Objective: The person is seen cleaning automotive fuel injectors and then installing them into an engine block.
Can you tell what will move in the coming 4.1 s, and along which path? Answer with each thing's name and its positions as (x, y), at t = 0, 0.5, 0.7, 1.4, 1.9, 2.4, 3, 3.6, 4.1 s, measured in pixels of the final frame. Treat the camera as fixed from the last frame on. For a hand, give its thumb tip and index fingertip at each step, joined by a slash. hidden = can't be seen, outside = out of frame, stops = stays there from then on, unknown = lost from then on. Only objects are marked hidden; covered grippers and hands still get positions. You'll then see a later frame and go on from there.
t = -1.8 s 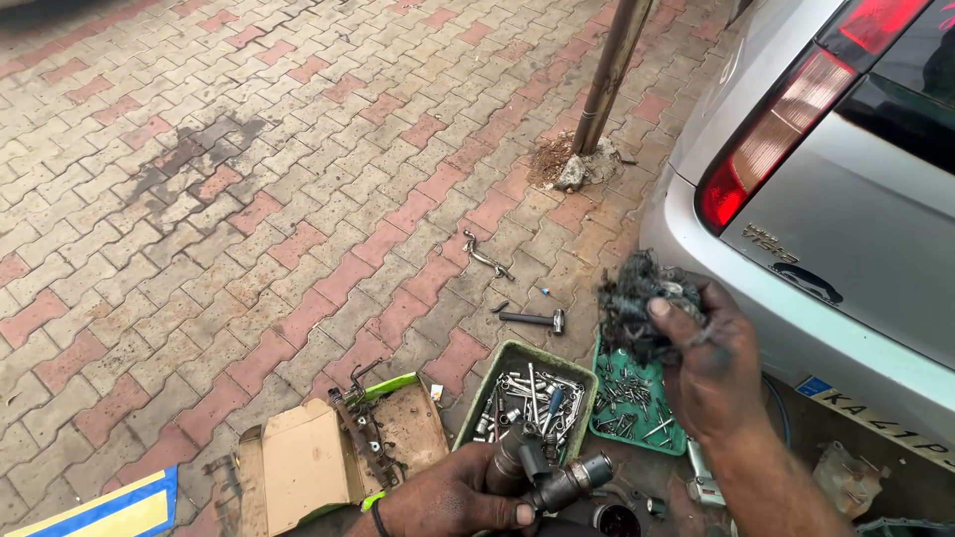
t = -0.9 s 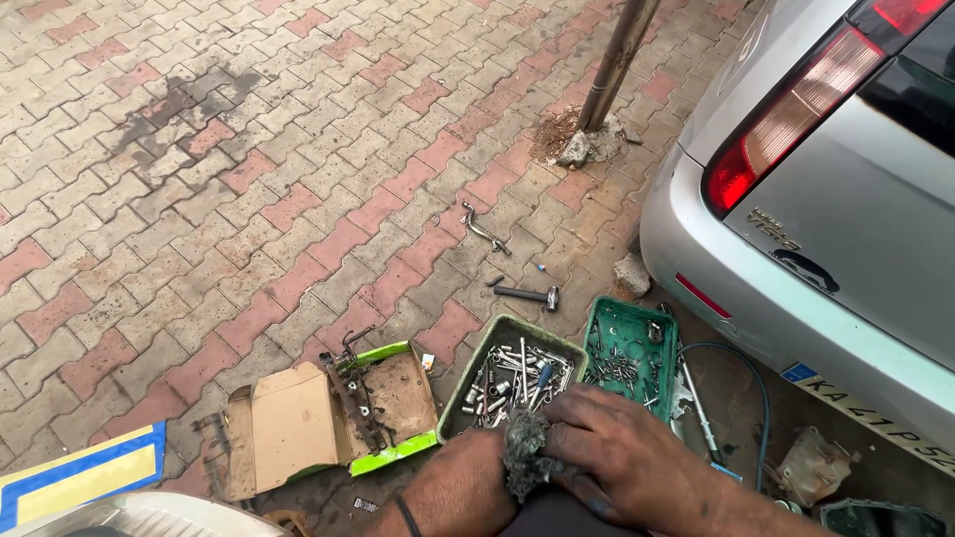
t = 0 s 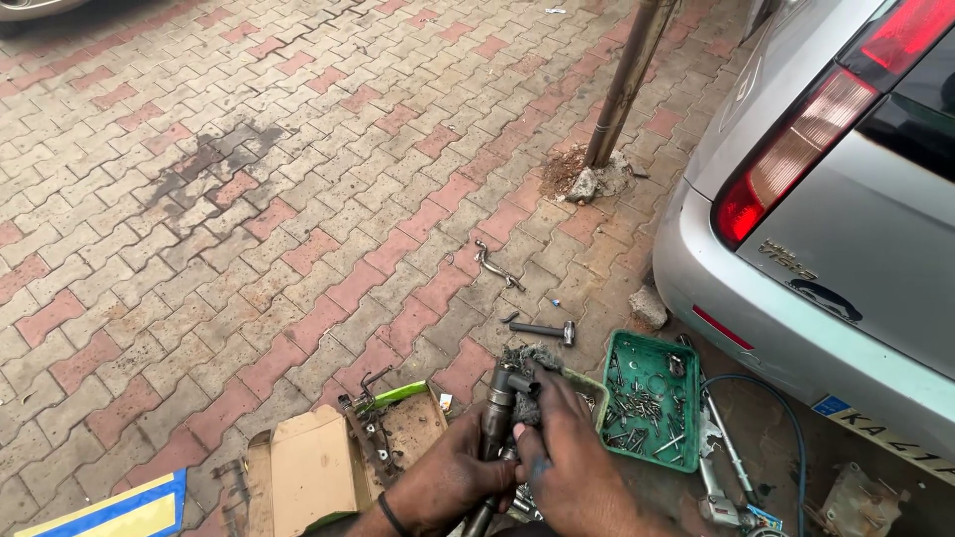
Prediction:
dirty grey rag: (530, 385) (510, 463) (523, 402) (570, 437) (565, 404) (522, 392) (502, 384) (615, 366) hidden
metal fuel injector: (494, 425) (494, 397) (496, 384) (496, 417) (478, 414) (478, 400) (476, 416) (446, 425) (439, 510)
metal fuel injector: (516, 410) (534, 385) (535, 394) (537, 426) (508, 417) (510, 457) (501, 463) (472, 422) (472, 507)
left hand: (530, 467)/(532, 432) (531, 427)/(521, 368) (549, 452)/(529, 389) (523, 431)/(537, 382) (462, 380)/(524, 349) (475, 401)/(528, 392) (476, 394)/(502, 377) (431, 372)/(476, 355) (442, 496)/(460, 478)
right hand: (529, 407)/(546, 365) (549, 487)/(528, 473) (539, 403)/(542, 365) (552, 388)/(533, 379) (530, 420)/(550, 406) (520, 421)/(517, 362) (519, 404)/(509, 366) (639, 331)/(620, 325) (577, 516)/(573, 487)

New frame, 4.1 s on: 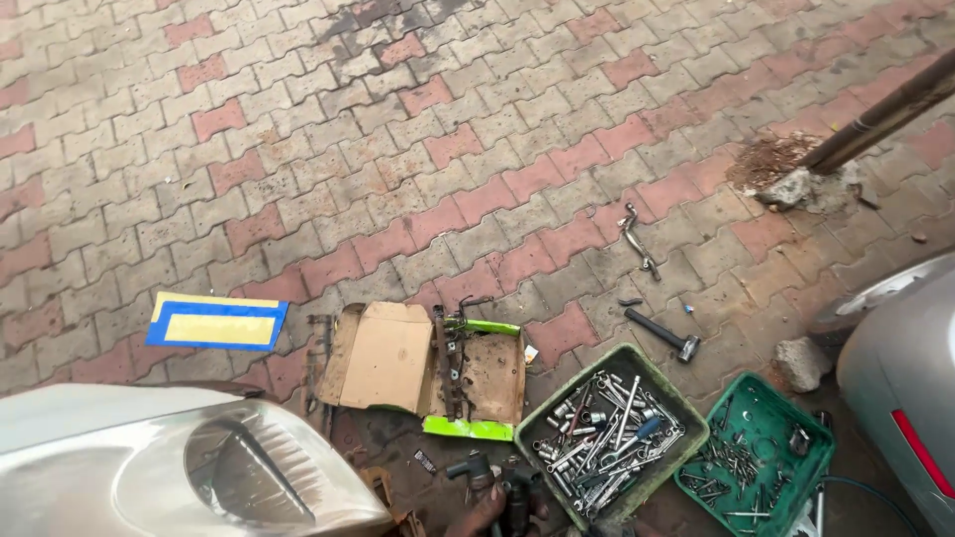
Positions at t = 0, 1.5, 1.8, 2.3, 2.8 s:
metal fuel injector: (483, 489) outside outside outside outside
metal fuel injector: (518, 504) outside outside outside outside
left hand: (492, 479)/(515, 467) outside outside outside outside
right hand: outside/(611, 515) outside outside outside outside

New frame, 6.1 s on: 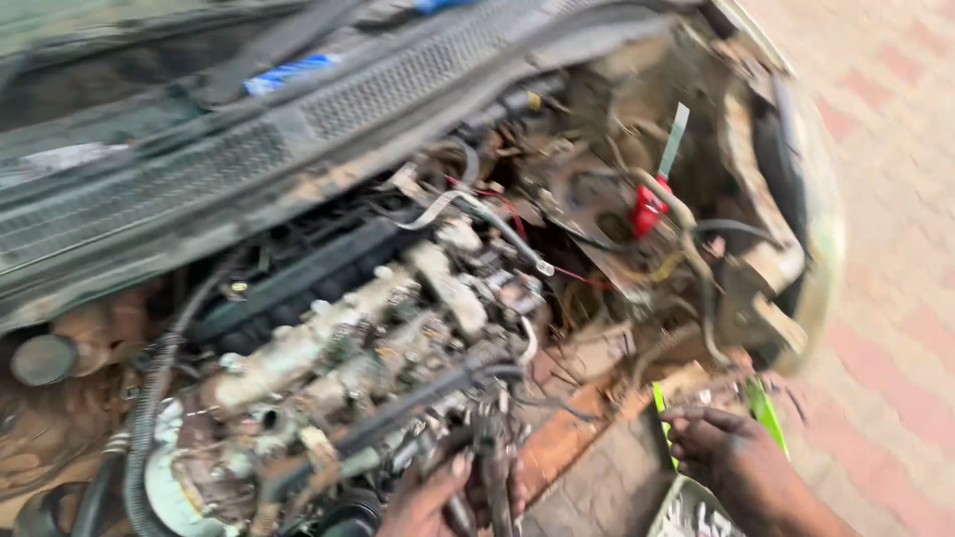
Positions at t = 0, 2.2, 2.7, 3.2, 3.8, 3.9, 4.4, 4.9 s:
metal fuel injector: hidden (546, 518) outside outside outside outside outside outside
right hand: (680, 425)/(660, 415) outside unknown

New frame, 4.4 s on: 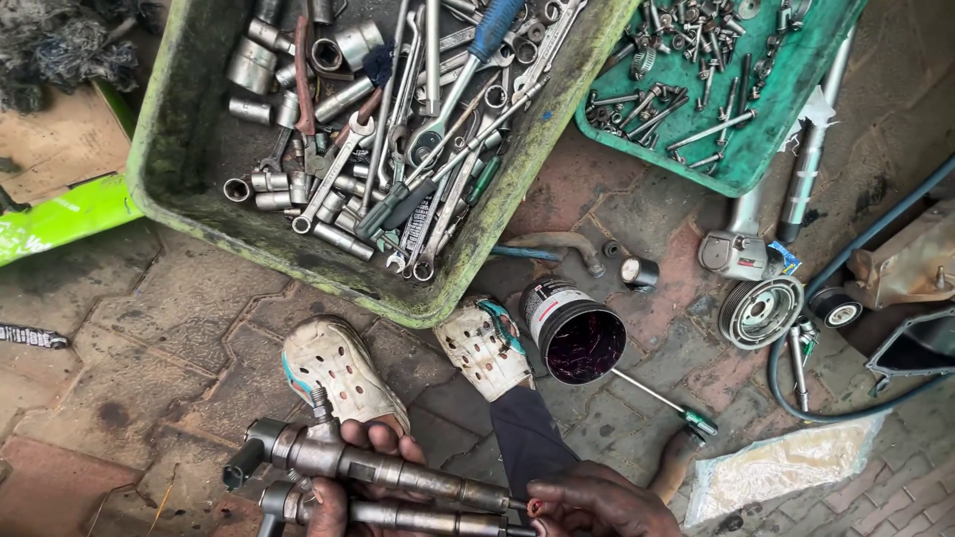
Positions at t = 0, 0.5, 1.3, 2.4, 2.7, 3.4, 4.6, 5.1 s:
metal fuel injector: (388, 516) (391, 514) (399, 518) (405, 517) (411, 517) (417, 515) (393, 505) (401, 503)
metal fuel injector: (380, 470) (387, 469) (395, 472) (401, 471) (408, 472) (422, 471) (391, 458) (396, 457)
small copper washer: (534, 507) (536, 507) (544, 517) (549, 515) (549, 517) (539, 517) (496, 483) (506, 482)
small copper washer: hidden hidden hidden hidden hidden hidden (571, 498) (588, 511)
left hand: (315, 478)/(341, 427) (319, 473)/(349, 426) (328, 475)/(359, 427) (335, 475)/(359, 427) (347, 473)/(375, 434) (360, 476)/(387, 434) (326, 466)/(360, 427) (333, 468)/(364, 429)
right hand: (541, 526)/(540, 489) (544, 515)/(541, 479) (561, 521)/(558, 482) (562, 528)/(558, 497) (558, 505)/(563, 479) (548, 523)/(551, 493) (591, 506)/(567, 476) (595, 509)/(582, 491)

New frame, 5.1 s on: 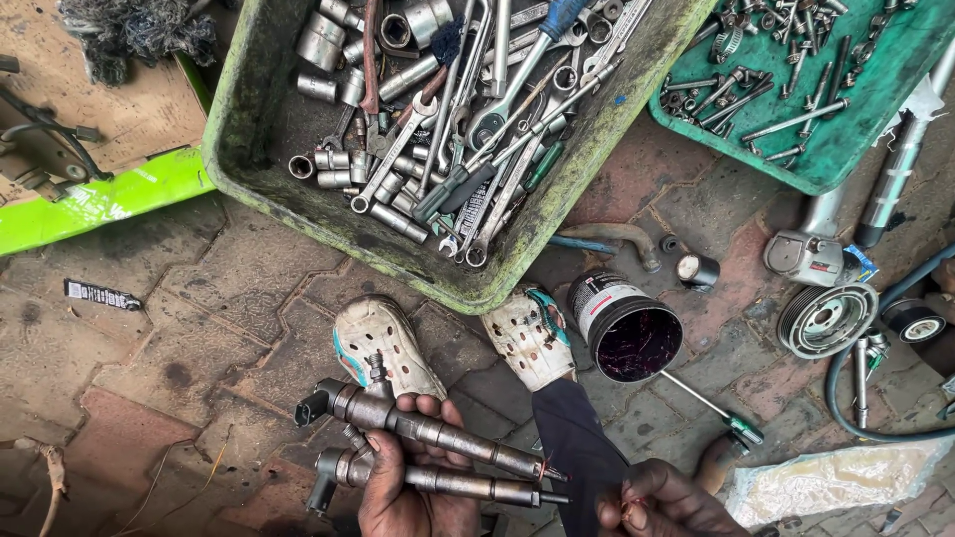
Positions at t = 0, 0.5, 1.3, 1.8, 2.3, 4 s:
metal fuel injector: (433, 433) (436, 433) (443, 432) (445, 429) (452, 429) (444, 456)
small copper washer: (543, 470) (551, 471) (556, 463) (559, 460) (569, 463) (533, 502)
small copper washer: (624, 507) (603, 502) (591, 487) (597, 482) (577, 490) hidden
left hand: (372, 437)/(402, 402) (376, 438)/(399, 401) (382, 441)/(405, 405) (390, 439)/(413, 404) (398, 441)/(421, 408) (387, 426)/(393, 403)
right hand: (631, 507)/(619, 487) (609, 494)/(598, 483) (602, 517)/(589, 480) (604, 518)/(599, 483) (585, 489)/(590, 468) (580, 498)/(583, 473)

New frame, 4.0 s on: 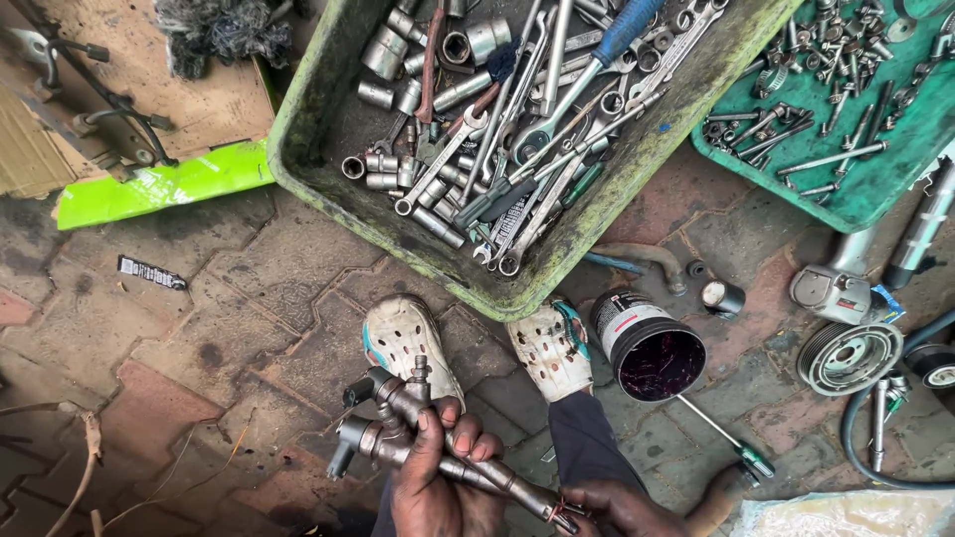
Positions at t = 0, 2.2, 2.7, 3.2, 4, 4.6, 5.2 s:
right hand: (585, 509)/(591, 484) outside outside unknown

